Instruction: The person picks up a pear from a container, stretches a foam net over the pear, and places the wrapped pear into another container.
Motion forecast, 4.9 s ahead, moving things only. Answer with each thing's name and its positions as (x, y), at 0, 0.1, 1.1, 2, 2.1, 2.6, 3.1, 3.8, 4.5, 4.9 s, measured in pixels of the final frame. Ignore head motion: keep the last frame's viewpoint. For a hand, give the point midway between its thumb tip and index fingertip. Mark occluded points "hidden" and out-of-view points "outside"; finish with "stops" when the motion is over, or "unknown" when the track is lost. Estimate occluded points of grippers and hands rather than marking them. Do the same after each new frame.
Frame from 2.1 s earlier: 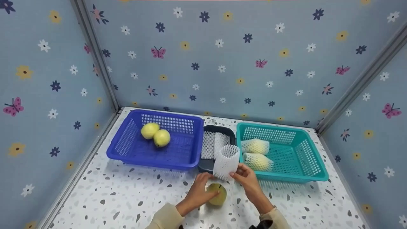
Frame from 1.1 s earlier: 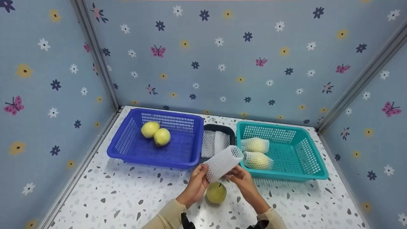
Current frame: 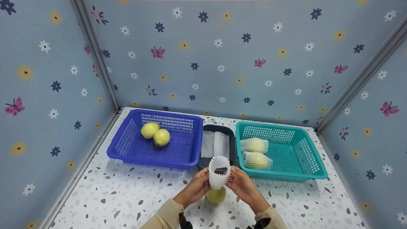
yellow-green pear: (216, 195) (216, 195) (216, 195) (216, 193) (216, 193) (216, 192) (215, 190) (216, 189) (215, 184) (216, 183)
white foam net sleeve: (219, 174) (223, 177) (217, 190) (216, 194) (216, 195) (216, 193) (215, 191) (216, 188) (213, 182) (216, 179)
left hand: (211, 166) (210, 167) (204, 177) (201, 183) (201, 183) (201, 181) (202, 179) (204, 180) (208, 174) (205, 177)
right hand: (225, 166) (226, 167) (220, 179) (220, 182) (221, 182) (221, 179) (221, 180) (217, 180) (217, 173) (211, 178)

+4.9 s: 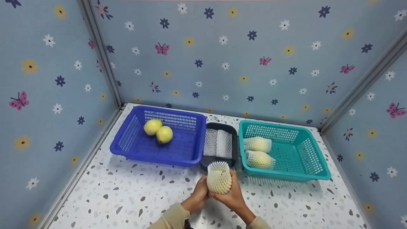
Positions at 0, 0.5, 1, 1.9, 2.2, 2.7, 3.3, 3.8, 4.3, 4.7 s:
yellow-green pear: (219, 181) (239, 168) (285, 144) (288, 154) (285, 158) (281, 160) (280, 161) (280, 160) (285, 163) (285, 163)
white foam net sleeve: (219, 177) (239, 164) (284, 139) (285, 152) (283, 155) (279, 158) (278, 159) (277, 158) (283, 161) (283, 161)
left hand: (208, 175) (211, 171) (189, 148) (190, 156) stops
right hand: (214, 176) (234, 165) (278, 141) (283, 152) (281, 157) (278, 160) (277, 157) (274, 151) (255, 160) (247, 167)

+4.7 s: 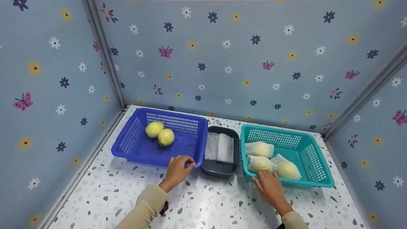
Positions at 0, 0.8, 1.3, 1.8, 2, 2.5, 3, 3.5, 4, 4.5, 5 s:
yellow-green pear: (166, 137) (166, 137) (166, 137) (169, 137) (170, 136) (171, 136) (173, 138) (173, 134) (184, 134) (199, 144) (207, 156)
left hand: (190, 160) (177, 141) (167, 126) (164, 127) (165, 132) (168, 134) (168, 134) (169, 135) (181, 131) (191, 141) (200, 159)

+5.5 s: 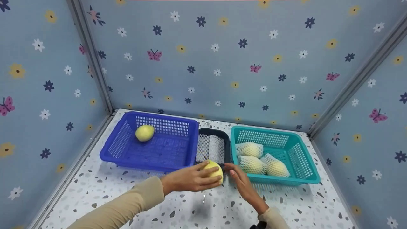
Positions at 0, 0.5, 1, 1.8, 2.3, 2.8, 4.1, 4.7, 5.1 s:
yellow-green pear: (214, 173) (218, 181) (217, 183) (213, 187) (211, 194) (210, 195) stops
left hand: (208, 178) (212, 190) (210, 178) (211, 185) (209, 192) (208, 193) (204, 195) stops
right hand: (223, 165) (215, 173) (215, 175) (210, 183) (208, 189) (207, 192) (210, 154) stops

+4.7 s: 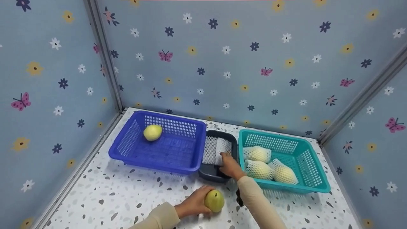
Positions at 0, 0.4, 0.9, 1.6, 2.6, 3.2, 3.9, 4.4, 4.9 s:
white foam net sleeve: (223, 150) (223, 150) (223, 150) (224, 146) (230, 157) (233, 176) (228, 180) stops
left hand: (209, 198) (209, 198) (209, 197) (209, 197) (210, 197) (210, 198) (207, 173) (208, 169) (213, 168)
right hand: (216, 157) (216, 157) (217, 157) (223, 148) (236, 148) (241, 167) (240, 171) (238, 173) (235, 168)

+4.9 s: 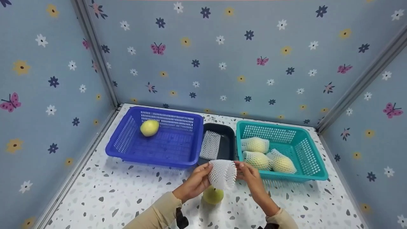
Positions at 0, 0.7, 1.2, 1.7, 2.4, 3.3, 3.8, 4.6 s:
white foam net sleeve: (223, 174) (216, 178) (216, 184) (214, 189) (213, 195) (213, 193) (213, 192) (214, 189)
left hand: (211, 161) (210, 166) (205, 170) (202, 175) (201, 181) (202, 178) (201, 176) (205, 174)
right hand: (232, 160) (219, 166) (218, 171) (217, 177) stops

